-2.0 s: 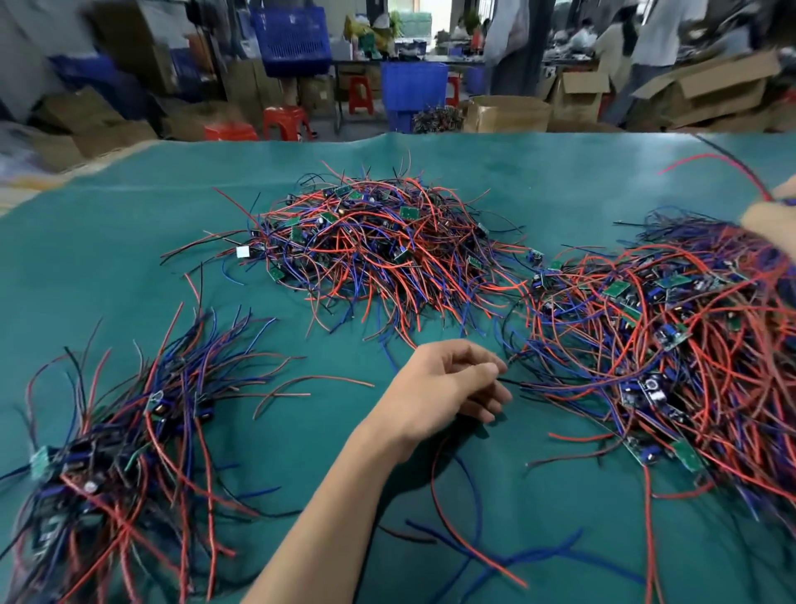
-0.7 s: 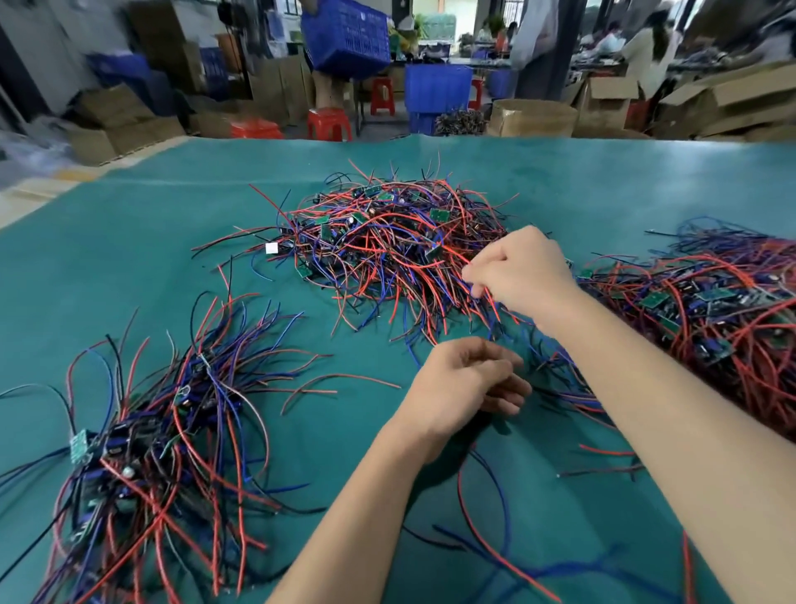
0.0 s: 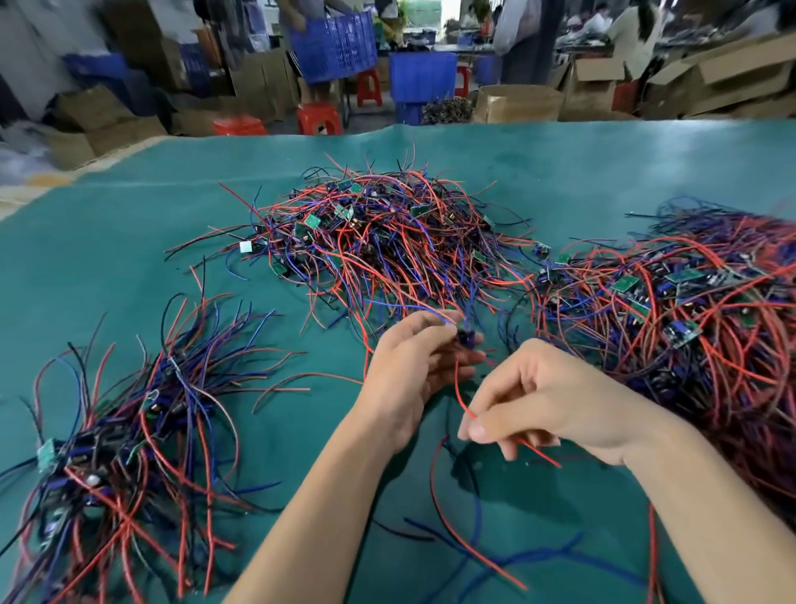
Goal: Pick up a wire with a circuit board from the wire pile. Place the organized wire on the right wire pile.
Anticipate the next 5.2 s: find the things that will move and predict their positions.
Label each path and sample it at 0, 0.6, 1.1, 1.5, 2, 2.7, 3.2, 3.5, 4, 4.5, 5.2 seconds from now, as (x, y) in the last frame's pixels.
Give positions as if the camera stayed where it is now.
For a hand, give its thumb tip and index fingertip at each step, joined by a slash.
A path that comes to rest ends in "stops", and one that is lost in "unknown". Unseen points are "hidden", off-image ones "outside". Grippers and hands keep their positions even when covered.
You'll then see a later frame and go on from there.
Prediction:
small circuit board with red, black and blue wires: (465, 336) (471, 343) (539, 308) (642, 278) (498, 339) (519, 351) (486, 338) (552, 283) (640, 268) (450, 261) hidden
small circuit board with red and black wires: hidden hidden (453, 381) (448, 430) (448, 430) (448, 430) (448, 430) (448, 430) hidden hidden (463, 427)
left hand: (453, 332)/(465, 320) (476, 334)/(491, 299) (463, 343)/(480, 328) (451, 329)/(463, 322) (497, 346)/(513, 373) (505, 352)/(514, 389) (480, 332)/(502, 357) (491, 339)/(503, 378) (518, 382)/(508, 395) (519, 414)/(507, 407) (471, 359)/(464, 356)
right hand: (470, 432)/(464, 436) (473, 356)/(467, 353) (539, 297)/(546, 295) (634, 256)/(636, 258) (492, 325)/(501, 333) (625, 263)/(619, 274) (488, 310)/(488, 338) (545, 280)/(538, 282) (652, 236)/(654, 260) (427, 273)/(435, 284) (486, 422)/(485, 409)

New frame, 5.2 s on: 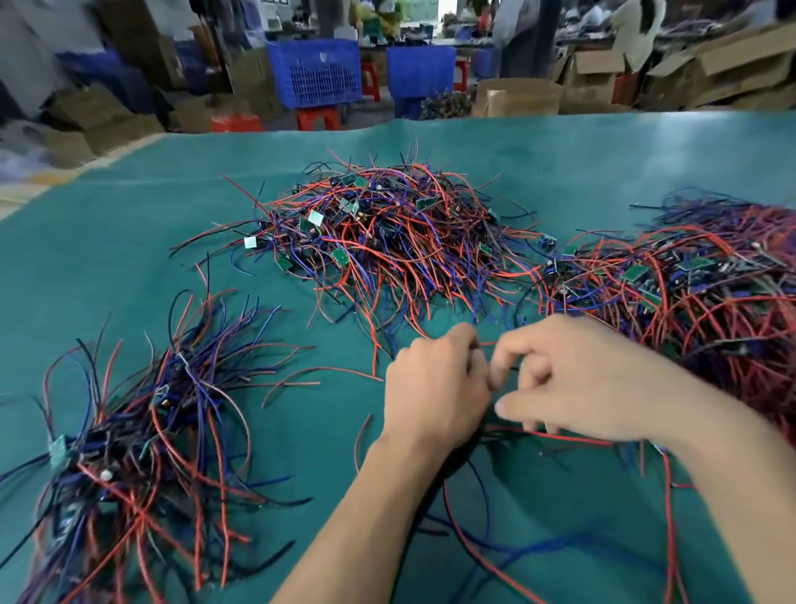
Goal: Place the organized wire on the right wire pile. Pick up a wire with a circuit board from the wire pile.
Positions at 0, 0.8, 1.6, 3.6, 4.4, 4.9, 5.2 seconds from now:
small circuit board with red and black wires: (480, 417) (516, 342) (518, 330) hidden hidden hidden hidden
small circuit board with red, black and blue wires: hidden hidden hidden hidden (431, 243) (431, 294) (479, 310)
left hand: (481, 351)/(474, 349) (490, 328)/(505, 340) (506, 342)/(499, 327) (435, 333)/(441, 311) (421, 327)/(436, 313) (435, 304)/(463, 313) (473, 327)/(497, 352)
right hand: (499, 414)/(497, 400) (527, 312)/(523, 296) (517, 307)/(515, 339) (577, 223)/(561, 212) (480, 276)/(478, 274) (481, 405)/(476, 395) (499, 309)/(505, 335)

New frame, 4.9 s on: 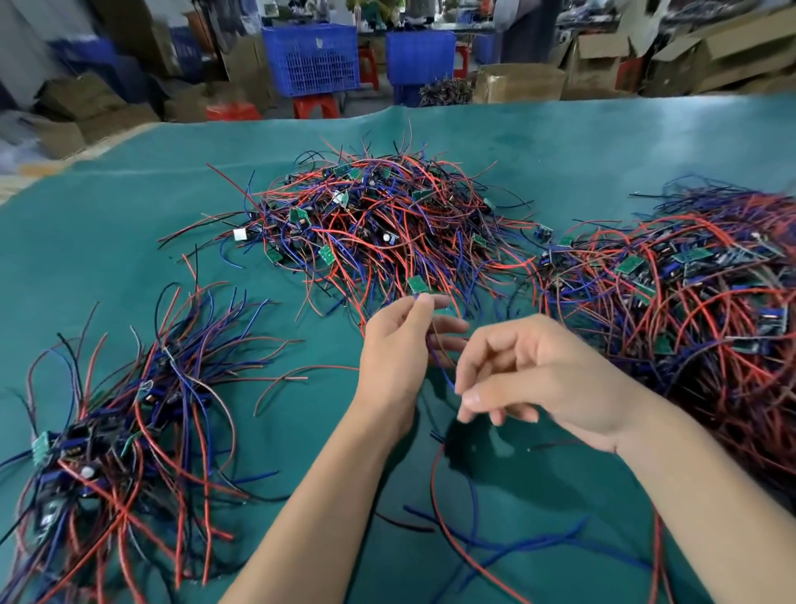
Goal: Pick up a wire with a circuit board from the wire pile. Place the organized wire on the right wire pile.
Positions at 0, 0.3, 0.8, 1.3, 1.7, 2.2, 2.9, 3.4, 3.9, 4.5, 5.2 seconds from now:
small circuit board with red, black and blue wires: (419, 286) (469, 303) (503, 324) (502, 335) (509, 339) (478, 310) (580, 259) (446, 221) hidden hidden hidden
small circuit board with red, black and blue wires: hidden hidden hidden hidden hidden hidden hidden hidden hidden (417, 258) (455, 302)
left hand: (425, 297)/(454, 306) (464, 321)/(487, 346) (497, 339)/(504, 359) (493, 352)/(493, 368) (499, 357)/(498, 368) (473, 328)/(479, 339) (501, 347)/(510, 365) (492, 372)/(501, 380) (485, 373)/(485, 375) (488, 365)/(498, 370) (458, 305)/(482, 329)
right hand: (469, 400)/(463, 391) (490, 302)/(495, 329) (510, 303)/(493, 310) (512, 317)/(503, 301) (580, 277)/(587, 262) (510, 297)/(508, 304) (574, 255)/(580, 291) (422, 199)/(443, 264) (384, 266)/(383, 237) (490, 256)/(478, 255) (474, 434)/(464, 423)

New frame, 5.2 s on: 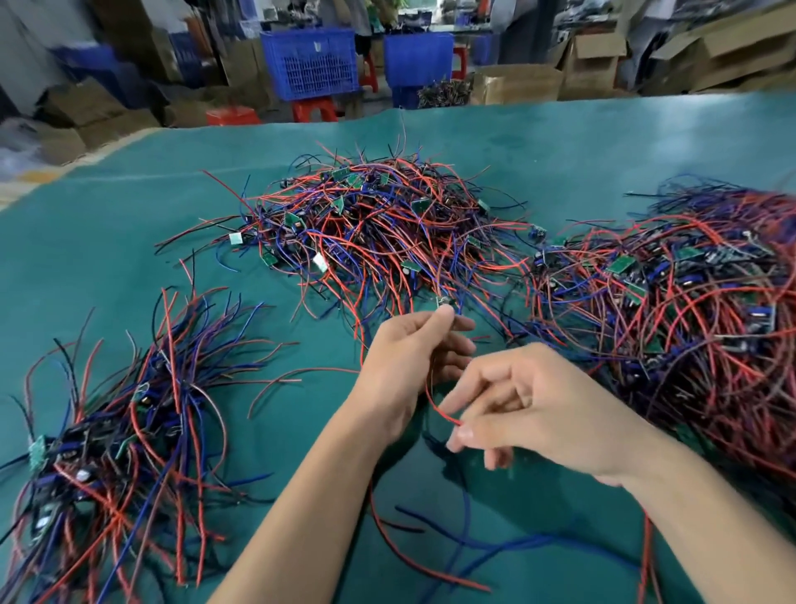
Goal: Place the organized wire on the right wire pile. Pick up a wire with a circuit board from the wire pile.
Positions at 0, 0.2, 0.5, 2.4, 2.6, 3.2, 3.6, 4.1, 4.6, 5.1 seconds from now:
small circuit board with red, black and blue wires: (445, 303) (473, 318) (507, 348) hidden hidden hidden hidden hidden hidden hidden
small circuit board with red, black and blue wires: hidden hidden hidden hidden hidden hidden (418, 238) (417, 299) (473, 313) (501, 338)
left hand: (450, 306)/(474, 330) (472, 322)/(498, 351) (502, 342)/(510, 388) unknown
right hand: (463, 434)/(453, 423) (498, 328)/(507, 350) (499, 327)/(489, 335) unknown

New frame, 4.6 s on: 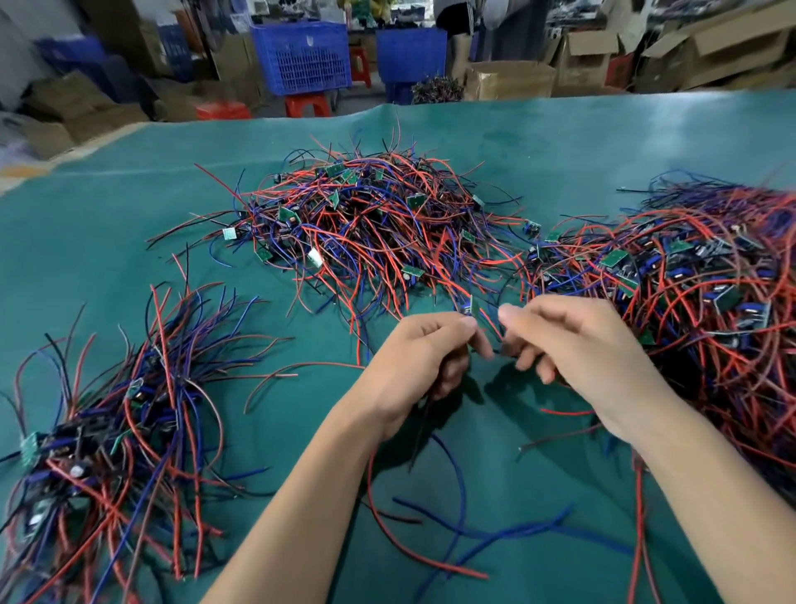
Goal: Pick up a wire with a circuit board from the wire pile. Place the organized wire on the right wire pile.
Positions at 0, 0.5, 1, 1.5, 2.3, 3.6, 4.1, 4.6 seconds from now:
small circuit board with red, black and blue wires: (469, 306) (496, 331) (495, 327) (504, 332) (484, 322) hidden (203, 367) (203, 367)
left hand: (471, 318)/(488, 356) (497, 351)/(494, 374) (493, 347)/(500, 367) (506, 351)/(510, 374) (476, 342)/(484, 368) (489, 352)/(503, 367) (472, 367)/(477, 368) (482, 352)/(501, 353)
right hand: (496, 308)/(505, 343) (503, 321)/(490, 309) (504, 316)/(502, 332) (559, 287)/(553, 294) (568, 283)/(564, 287) unknown

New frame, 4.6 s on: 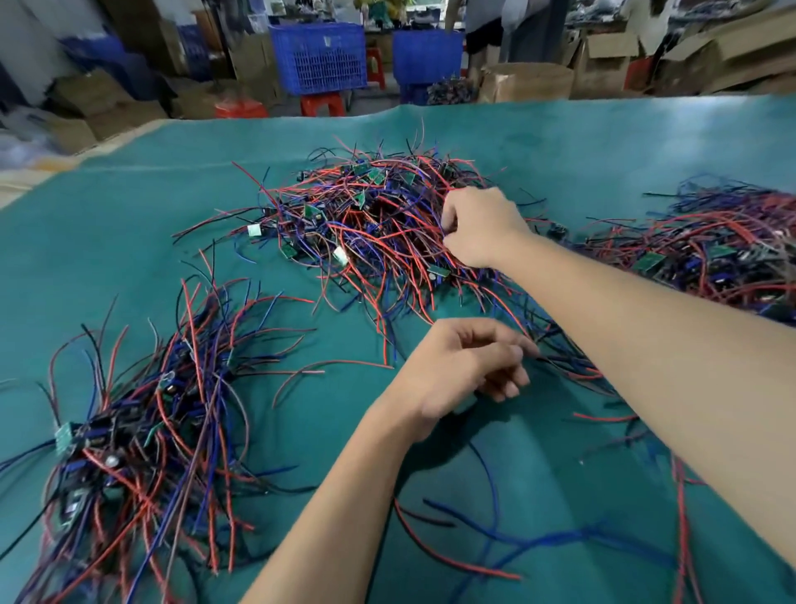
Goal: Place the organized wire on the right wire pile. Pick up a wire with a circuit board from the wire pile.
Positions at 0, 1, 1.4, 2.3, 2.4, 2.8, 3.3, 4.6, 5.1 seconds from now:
small circuit board with red, black and blue wires: hidden (494, 316) (496, 306) (504, 335) (506, 337) (509, 328) (528, 319) (528, 307) hidden
left hand: (514, 354)/(535, 356) (478, 308)/(502, 308) (495, 314)/(514, 335) (501, 323)/(525, 344) (502, 325)/(523, 347) (522, 346)/(539, 347) (518, 326)/(538, 345) (507, 320)/(531, 338) (514, 348)/(530, 370)
right hand: (448, 215)/(430, 204) (500, 314)/(492, 327) (510, 297)/(503, 309) (501, 315)/(486, 310) (501, 316)/(488, 314) (504, 308)/(501, 318) (545, 287)/(542, 298) (531, 293)/(530, 306) unknown

